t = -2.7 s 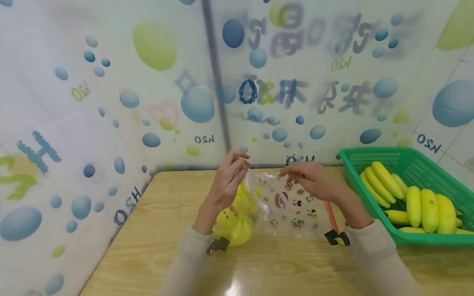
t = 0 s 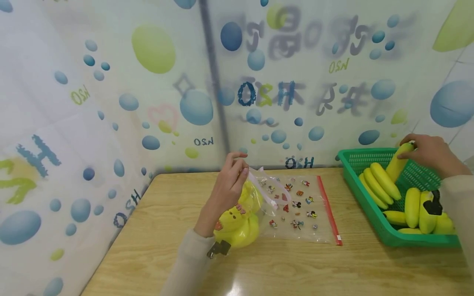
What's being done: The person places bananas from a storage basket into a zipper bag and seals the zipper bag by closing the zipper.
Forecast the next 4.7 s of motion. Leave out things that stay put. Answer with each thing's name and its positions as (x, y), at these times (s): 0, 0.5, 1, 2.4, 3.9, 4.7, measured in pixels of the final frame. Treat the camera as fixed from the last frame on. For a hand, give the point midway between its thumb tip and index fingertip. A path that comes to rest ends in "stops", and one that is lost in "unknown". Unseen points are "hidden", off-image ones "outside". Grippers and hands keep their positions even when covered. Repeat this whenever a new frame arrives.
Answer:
single yellow banana: (398, 162) (407, 149) (379, 136) (279, 181) (250, 196) hidden
right hand: (399, 151) (412, 136) (386, 125) (283, 170) (253, 190) (256, 194)

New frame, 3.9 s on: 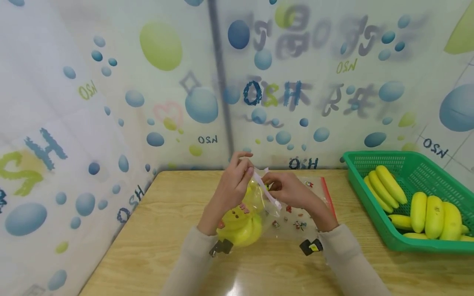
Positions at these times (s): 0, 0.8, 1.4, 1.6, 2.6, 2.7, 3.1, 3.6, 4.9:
clear pink-zipper bag of bananas: (244, 214) (244, 215) (243, 214) (241, 214) (243, 206) (245, 207) (253, 211) (259, 213) (266, 214)
left hand: (248, 171) (249, 172) (246, 171) (243, 169) (221, 158) (223, 159) (238, 173) (252, 167) (279, 164)
right hand: (257, 190) (260, 194) (275, 192) (273, 209) (264, 169) (265, 164) (272, 160) (284, 162) (286, 162)

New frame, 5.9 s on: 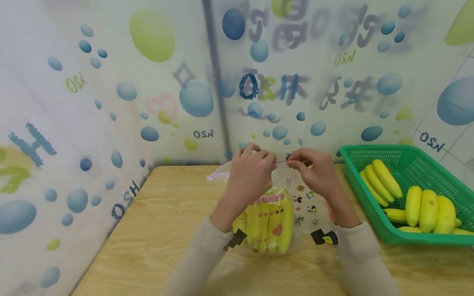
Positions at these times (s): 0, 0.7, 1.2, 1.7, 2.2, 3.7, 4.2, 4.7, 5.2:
left hand: (270, 165) (267, 169) (260, 171) (260, 170) (263, 169) (251, 169) (248, 168) (245, 168) (244, 168)
right hand: (284, 163) (273, 168) (277, 169) (274, 169) (270, 168) (276, 171) (279, 171) (282, 172) (285, 172)

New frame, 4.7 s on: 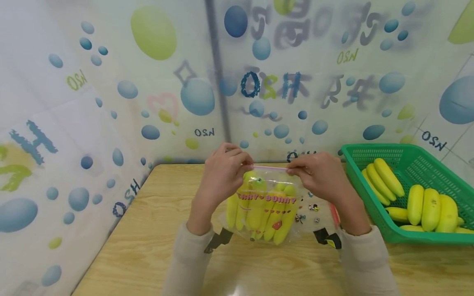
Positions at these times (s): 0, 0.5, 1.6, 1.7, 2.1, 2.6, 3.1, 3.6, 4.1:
left hand: (248, 167) (246, 167) (256, 168) (255, 168) (251, 167) (251, 166) (249, 165) (240, 164) (234, 163)
right hand: (284, 171) (288, 171) (260, 168) stops

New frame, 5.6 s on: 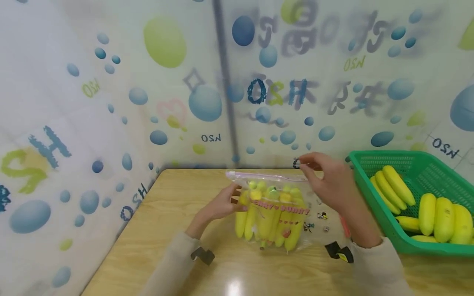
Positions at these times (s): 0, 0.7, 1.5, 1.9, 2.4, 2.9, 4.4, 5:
clear pink-zipper bag of bananas: (270, 212) (269, 211) (249, 194) (219, 175) (206, 178) stops
left hand: (245, 198) (243, 198) (221, 180) (192, 172) (179, 178) (177, 182) (239, 166) (322, 205)
right hand: (296, 166) (292, 200) (273, 179) (243, 175) (224, 185) (222, 189) (320, 162) (342, 173)

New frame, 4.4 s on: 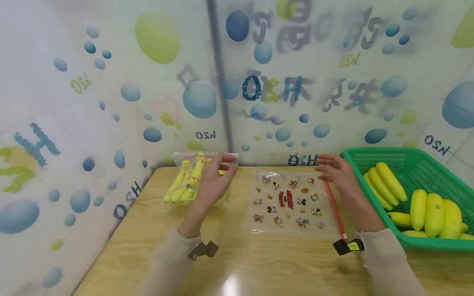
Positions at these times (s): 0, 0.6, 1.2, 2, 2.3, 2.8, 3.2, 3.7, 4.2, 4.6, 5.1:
clear red-zipper bag with cartoon prints: (294, 202) (294, 202) (293, 200) (285, 198) (285, 194) (282, 190) (280, 195) (280, 197) (280, 206) (276, 203) (275, 203)
left hand: (233, 164) (316, 202) (319, 212) (305, 199) (303, 190) (296, 189) (298, 181) (286, 191) (280, 192) (264, 183) (259, 181)
right hand: (314, 160) (336, 170) (332, 173) (323, 179) (313, 184) (301, 186) (297, 189) (293, 196) (287, 199) (293, 195) (299, 190)

